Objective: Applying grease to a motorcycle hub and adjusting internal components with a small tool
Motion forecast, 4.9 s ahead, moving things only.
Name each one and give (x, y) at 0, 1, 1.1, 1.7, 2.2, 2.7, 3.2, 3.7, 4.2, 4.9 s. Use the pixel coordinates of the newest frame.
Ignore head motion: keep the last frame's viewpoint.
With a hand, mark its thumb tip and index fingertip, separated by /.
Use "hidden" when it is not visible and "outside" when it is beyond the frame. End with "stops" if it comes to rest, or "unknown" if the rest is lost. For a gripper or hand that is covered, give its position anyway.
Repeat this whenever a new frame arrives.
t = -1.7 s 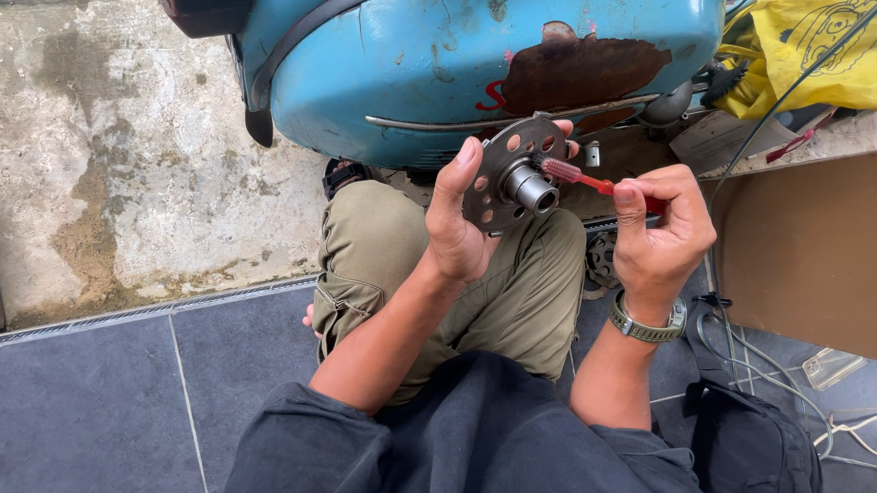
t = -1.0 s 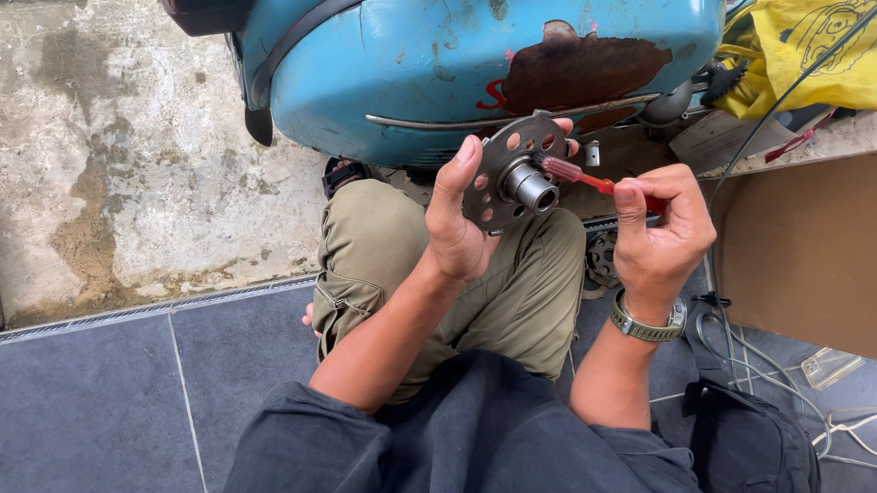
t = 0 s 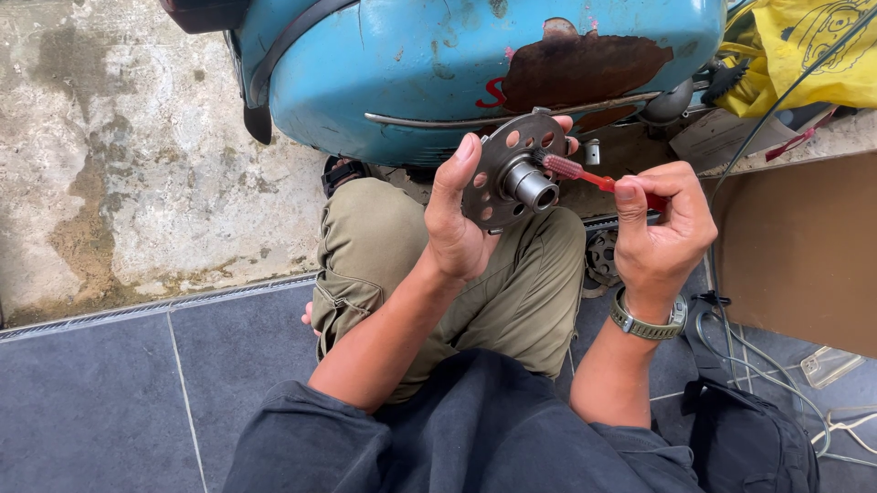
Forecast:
perforated metal hub plate with shaft: (514, 171) (512, 172) (513, 173) (514, 174) (518, 177) (527, 190) (515, 191) (513, 197) (517, 199) (530, 200)
red toothbrush: (606, 183) (603, 186) (601, 185) (602, 184) (593, 188) (601, 186) (587, 192) (581, 206) (589, 199) (599, 200)
left hand: (470, 138)/(559, 122) (468, 140)/(559, 125) (470, 140)/(559, 126) (470, 139)/(561, 126) (475, 140)/(564, 130) (495, 156)/(580, 144) (485, 165)/(559, 146) (488, 182)/(555, 150) (492, 183)/(559, 153) (505, 184)/(574, 154)
right hand: (625, 177)/(627, 190) (623, 179)/(627, 191) (622, 179)/(625, 192) (623, 177)/(625, 190) (614, 181)/(617, 194) (623, 177)/(619, 191) (605, 175)/(604, 198) (600, 188)/(597, 200) (610, 182)/(608, 198) (618, 185)/(612, 199)

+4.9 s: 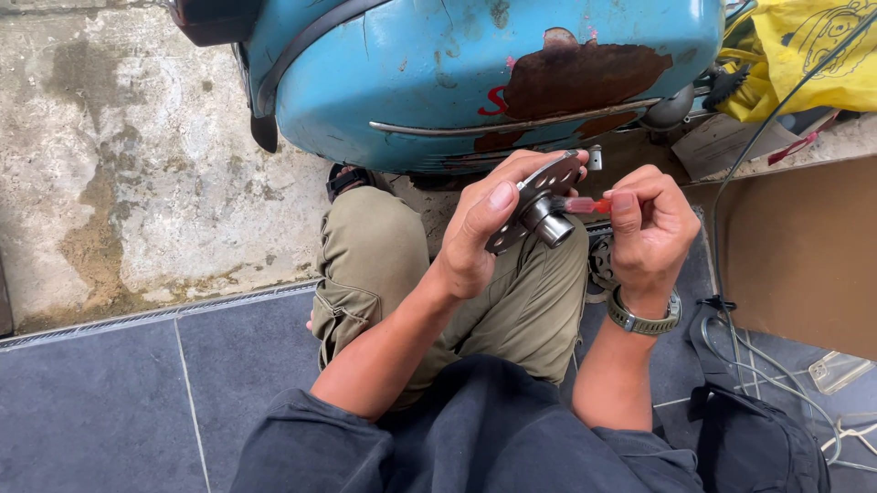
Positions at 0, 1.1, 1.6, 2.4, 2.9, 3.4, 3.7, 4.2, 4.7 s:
perforated metal hub plate with shaft: (533, 205) (515, 191) (477, 189) (488, 161) (482, 174) (490, 180) stops
red toothbrush: (602, 205) (586, 193) (545, 176) (544, 162) (530, 167) (528, 175) (525, 184) (528, 170) (527, 178)
left hand: (508, 190)/(576, 160) (481, 177)/(549, 143) (438, 173)/(510, 139) (474, 109)/(535, 141) (479, 138)/(517, 138) (490, 148)/(523, 143) (491, 151)/(520, 146) (483, 148)/(516, 136) (485, 150)/(519, 137)
right hand: (620, 191)/(615, 204) (605, 176)/(604, 192) (558, 158)/(563, 166) (546, 175)/(552, 161) (532, 172)/(526, 155) (534, 177)/(530, 167) (531, 186)/(526, 176) (533, 171)/(531, 156) (528, 183)/(526, 164)

